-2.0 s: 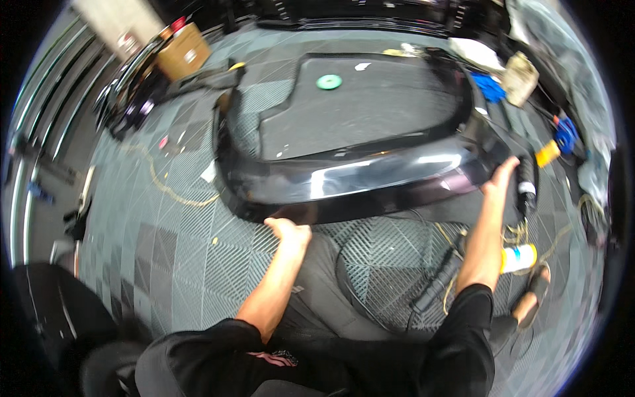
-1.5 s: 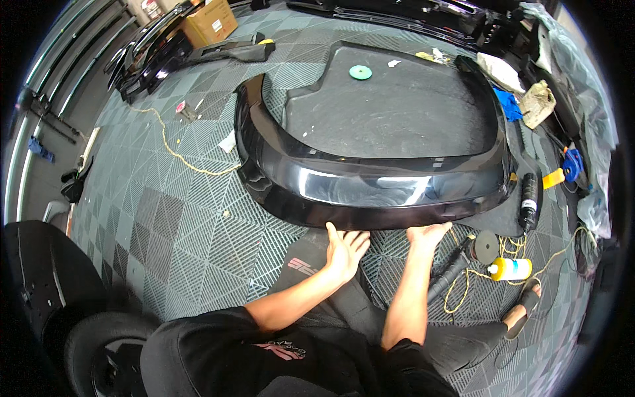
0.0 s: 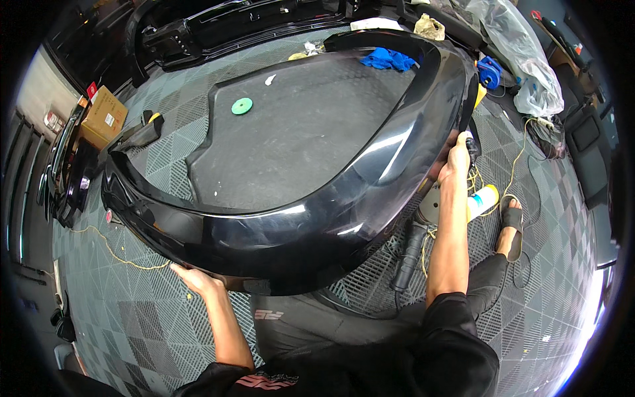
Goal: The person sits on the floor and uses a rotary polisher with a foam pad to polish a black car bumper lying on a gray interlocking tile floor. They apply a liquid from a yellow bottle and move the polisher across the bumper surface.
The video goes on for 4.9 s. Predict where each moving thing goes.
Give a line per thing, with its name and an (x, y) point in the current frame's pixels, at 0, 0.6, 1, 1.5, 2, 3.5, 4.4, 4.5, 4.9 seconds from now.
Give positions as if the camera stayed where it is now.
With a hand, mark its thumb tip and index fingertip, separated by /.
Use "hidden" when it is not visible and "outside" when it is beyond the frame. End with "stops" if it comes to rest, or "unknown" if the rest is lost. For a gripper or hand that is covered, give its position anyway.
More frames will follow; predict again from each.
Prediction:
glossy black curved car bumper piece: (337, 210) (340, 188) (337, 178) (346, 197) stops
yellow bottle with black cap: (480, 94) (480, 94) (480, 94) (480, 94) (480, 94) (480, 94) (487, 114) (474, 128) (470, 179)
left hand: (168, 264)/(180, 250) (177, 238)/(189, 222) (193, 214)/(200, 207) (235, 225)/(248, 225) (240, 216)/(255, 230) (323, 156)/(310, 139) (328, 140)/(313, 126) (315, 136)/(301, 121) (187, 262)/(169, 252)
right hand: (463, 132)/(447, 128) (466, 110)/(450, 105) (446, 129)/(434, 123) (448, 141)/(434, 154) (475, 167)/(469, 176) (480, 96)/(478, 89) (497, 107)/(485, 114) (487, 122)/(470, 127) (474, 165)/(463, 172)

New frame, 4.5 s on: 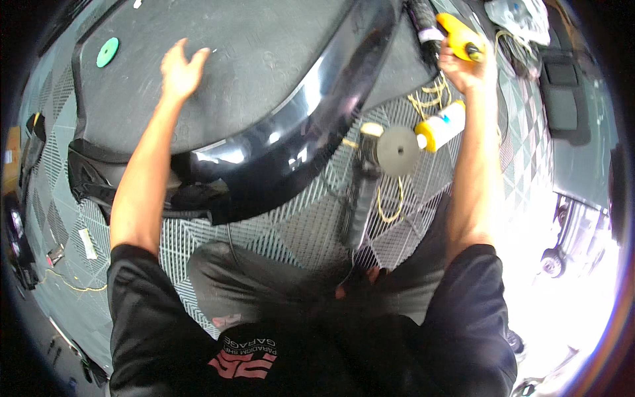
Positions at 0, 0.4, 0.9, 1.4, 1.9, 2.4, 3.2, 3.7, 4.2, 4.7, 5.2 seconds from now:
yellow bottle with black cap: (460, 38) (452, 113) (445, 101) (449, 120) (452, 141) (448, 119) (439, 120) (481, 159) (445, 180) stops
black rotary polisher with foam pad: (365, 187) (365, 187) (365, 187) (365, 187) (365, 187) (365, 187) (365, 187) (365, 187) (365, 187) (365, 187) (366, 172)
left hand: (205, 53)/(183, 39) (126, 269)/(107, 268) (179, 303)/(161, 303) (176, 297)/(158, 296) (175, 291)/(159, 292) (176, 291)/(160, 292) (177, 293)/(161, 293) (177, 291)/(160, 292) (164, 278)/(148, 276) (329, 219)/(305, 189) (369, 210)/(349, 194)
right hand: (477, 34)/(447, 31) (456, 90)/(434, 90) (430, 87)/(423, 89) (438, 101)/(428, 98) (434, 121)/(436, 116) (432, 97)/(429, 97) (440, 94)/(427, 98) (492, 140)/(462, 138) (466, 147)/(445, 155) (477, 182)/(471, 176) (384, 180)/(382, 173)

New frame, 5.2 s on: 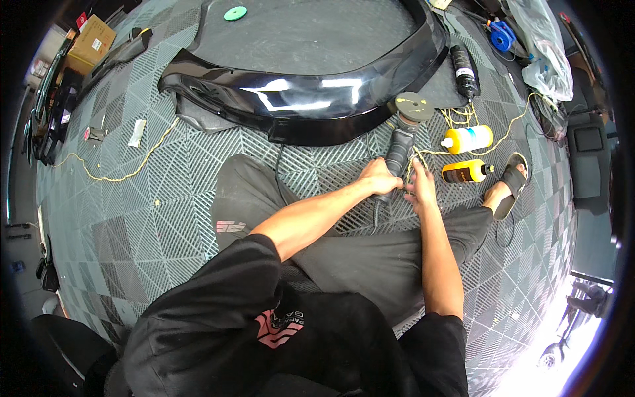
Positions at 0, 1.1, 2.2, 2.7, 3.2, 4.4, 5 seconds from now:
black rotary polisher with foam pad: (401, 147) (362, 118) (382, 118) (363, 117) (347, 112) (218, 61) (179, 32)
left hand: (398, 187)/(383, 173) (360, 198)/(355, 141) (379, 194)/(375, 155) (370, 193)/(355, 146) (377, 185)/(354, 144) (185, 149)/(173, 132) (188, 143)/(178, 129)
right hand: (414, 158)/(414, 168) (357, 101)/(360, 104) (382, 104)/(389, 104) (364, 102)/(375, 101) (337, 105)/(368, 96) (216, 86)/(239, 58) (167, 36)/(187, 29)

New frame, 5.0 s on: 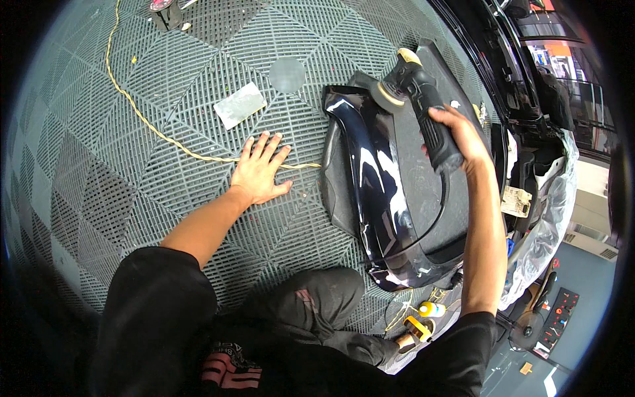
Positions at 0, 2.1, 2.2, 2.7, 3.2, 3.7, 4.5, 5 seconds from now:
black rotary polisher with foam pad: (429, 107) (384, 217) (384, 224) (373, 268) (373, 289) (357, 278) (364, 283) (370, 294)
left hand: (289, 182)/(285, 146) (282, 169)/(282, 136) (282, 166)/(282, 133) (279, 159)/(280, 128) (278, 158)/(279, 127) (355, 225)/(344, 218) (369, 276)/(354, 246) (375, 290)/(366, 259)
right hand: (430, 110)/(431, 109) (387, 262)/(408, 221) (386, 270)/(407, 233) (381, 303)/(394, 279) (378, 322)/(393, 303) (354, 305)/(371, 295) (360, 303)/(381, 292) (367, 310)/(385, 294)

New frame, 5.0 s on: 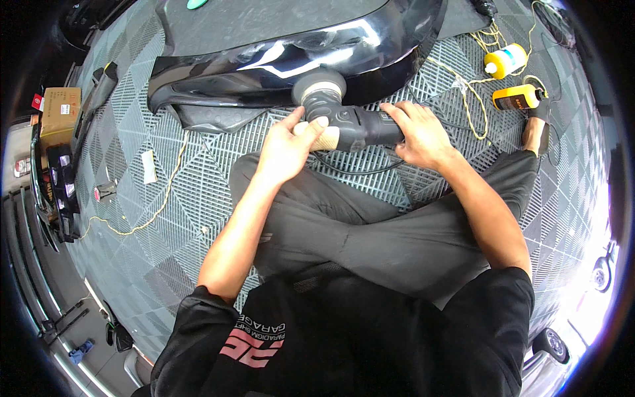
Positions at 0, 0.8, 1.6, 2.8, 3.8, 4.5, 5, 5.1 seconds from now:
black rotary polisher with foam pad: (357, 127) (419, 115) (395, 114) (445, 71) (319, 82) (348, 48) (275, 54) (260, 54)
left hand: (324, 121)/(300, 110) (399, 119)/(386, 103) (373, 115)/(359, 93) (431, 46)/(413, 16) (338, 89)/(288, 72) (430, 372)/(468, 307) (178, 341)/(183, 318) (167, 194)/(169, 170)
right hand: (402, 143)/(383, 105) (453, 133)/(440, 101) (429, 129)/(417, 100) (452, 118)/(444, 87) (368, 149)/(365, 94) (360, 110)/(373, 78) (293, 105)/(308, 69) (281, 102)/(297, 66)

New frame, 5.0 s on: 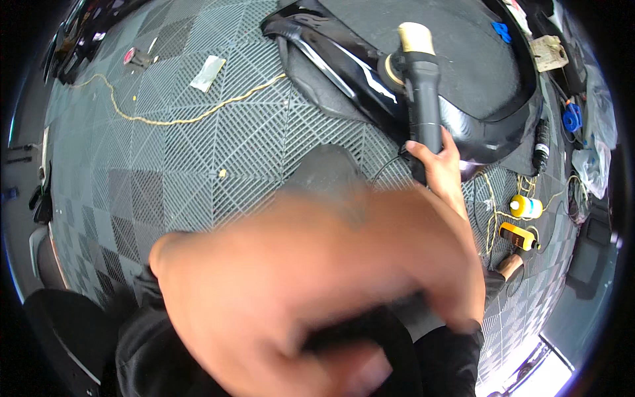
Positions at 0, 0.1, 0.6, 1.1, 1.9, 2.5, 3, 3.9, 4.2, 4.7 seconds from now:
black rotary polisher with foam pad: (423, 97) (413, 86) (368, 38) (299, 11) (332, 14) (316, 20) (374, 78) (384, 97) (410, 137) (429, 179)
left hand: (347, 337)/(397, 309) (295, 133)/(311, 112) (279, 121)/(257, 102) stops
right hand: (410, 145)/(428, 126) (404, 135)/(423, 116) (365, 74)/(377, 66) (302, 35)/(322, 26) (345, 44)/(357, 30) (329, 53)/(349, 31) (402, 133)/(414, 94) (418, 147)/(424, 104) (445, 185)/(449, 142) (467, 218)/(468, 180)

